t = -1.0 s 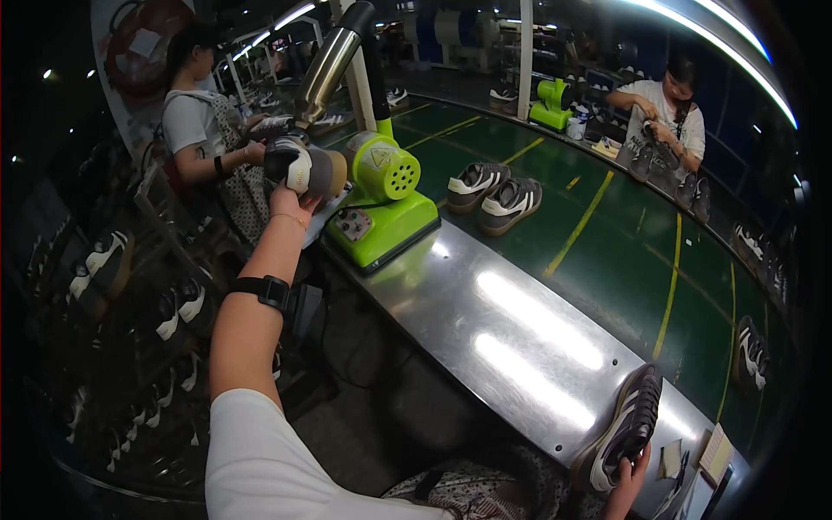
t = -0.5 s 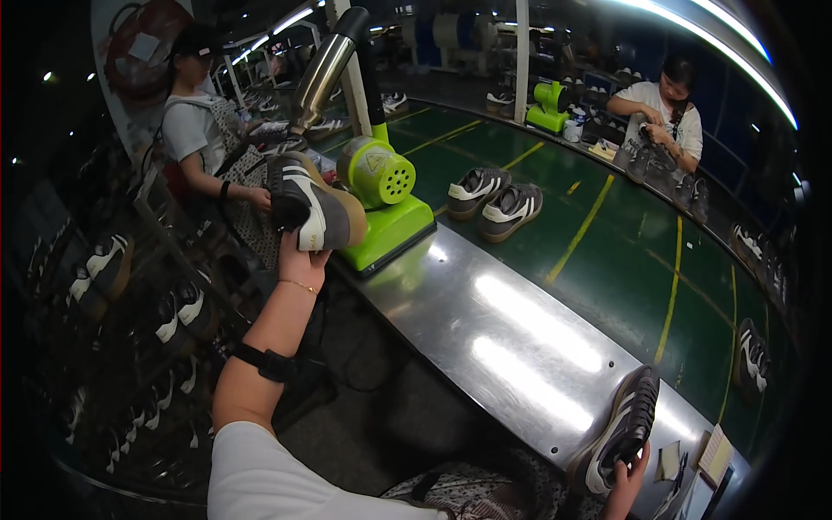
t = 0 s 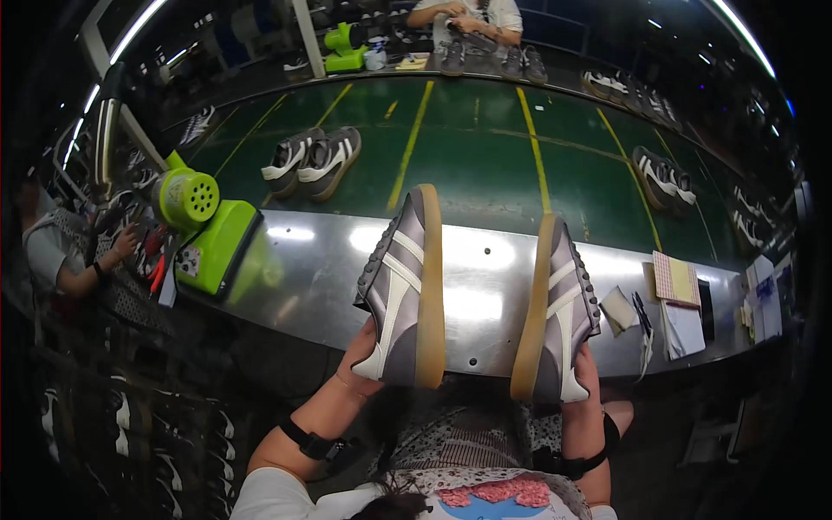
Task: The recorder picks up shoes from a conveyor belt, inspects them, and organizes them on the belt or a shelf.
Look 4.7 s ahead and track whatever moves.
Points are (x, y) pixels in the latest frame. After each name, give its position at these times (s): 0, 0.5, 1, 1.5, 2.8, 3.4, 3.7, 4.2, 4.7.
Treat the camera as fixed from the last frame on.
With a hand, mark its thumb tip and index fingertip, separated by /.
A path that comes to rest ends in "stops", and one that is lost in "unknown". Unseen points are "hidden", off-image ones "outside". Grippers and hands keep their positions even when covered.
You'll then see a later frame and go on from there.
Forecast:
grey sneaker with white stripes and gum sole: (404, 286) (491, 301) (482, 302) (476, 296) (480, 276) (443, 277) stops
grey sneaker with white stripes and gum sole: (555, 309) (567, 320) (559, 323) (563, 321) (565, 305) (445, 249) (198, 287) (144, 263) (312, 190)
left hand: (387, 323)/(400, 302) (472, 326)/(491, 322) (463, 333)/(484, 327) (452, 348)/(472, 322) (445, 348)/(441, 288) (459, 368)/(404, 253) (216, 312)/(185, 283) (151, 275)/(129, 265) (315, 293)/(330, 279)
right hand: (568, 345)/(567, 318) (571, 356)/(558, 331) (558, 365)/(550, 344) (562, 373)/(555, 347) (547, 381)/(585, 328) (485, 393)/(513, 306) (472, 402)/(483, 326) (480, 390)/(475, 360) (453, 364)/(454, 362)

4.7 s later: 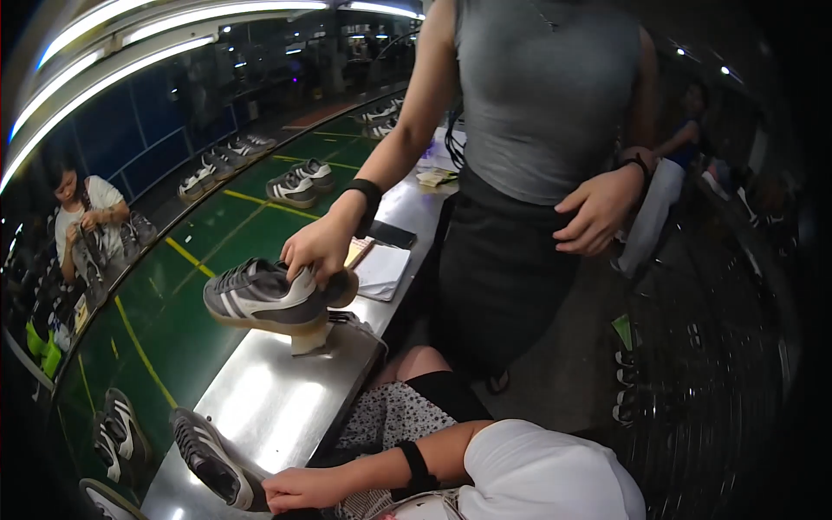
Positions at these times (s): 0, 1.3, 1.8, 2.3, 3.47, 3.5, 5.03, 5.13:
grey sneaker with white stripes and gum sole: (216, 460) (216, 460) (198, 463) (202, 484) (216, 473) (217, 473) (199, 247) (199, 247)
grey sneaker with white stripes and gum sole: (112, 503) (242, 427) (252, 444) (246, 445) (235, 433) (236, 434) (213, 225) (213, 225)
left hand: outside (215, 491)/(179, 473) (211, 494)/(192, 468) (209, 502)/(193, 489) (232, 500)/(213, 485) (232, 501)/(213, 486) (232, 510)/(225, 500) (232, 509)/(226, 500)
right hand: (274, 507)/(279, 502) (268, 433)/(260, 422) (273, 444)/(268, 425) (269, 435)/(265, 425) (272, 425)/(261, 415) (272, 425)/(261, 415) (234, 230)/(225, 200) (267, 285)/(246, 258)

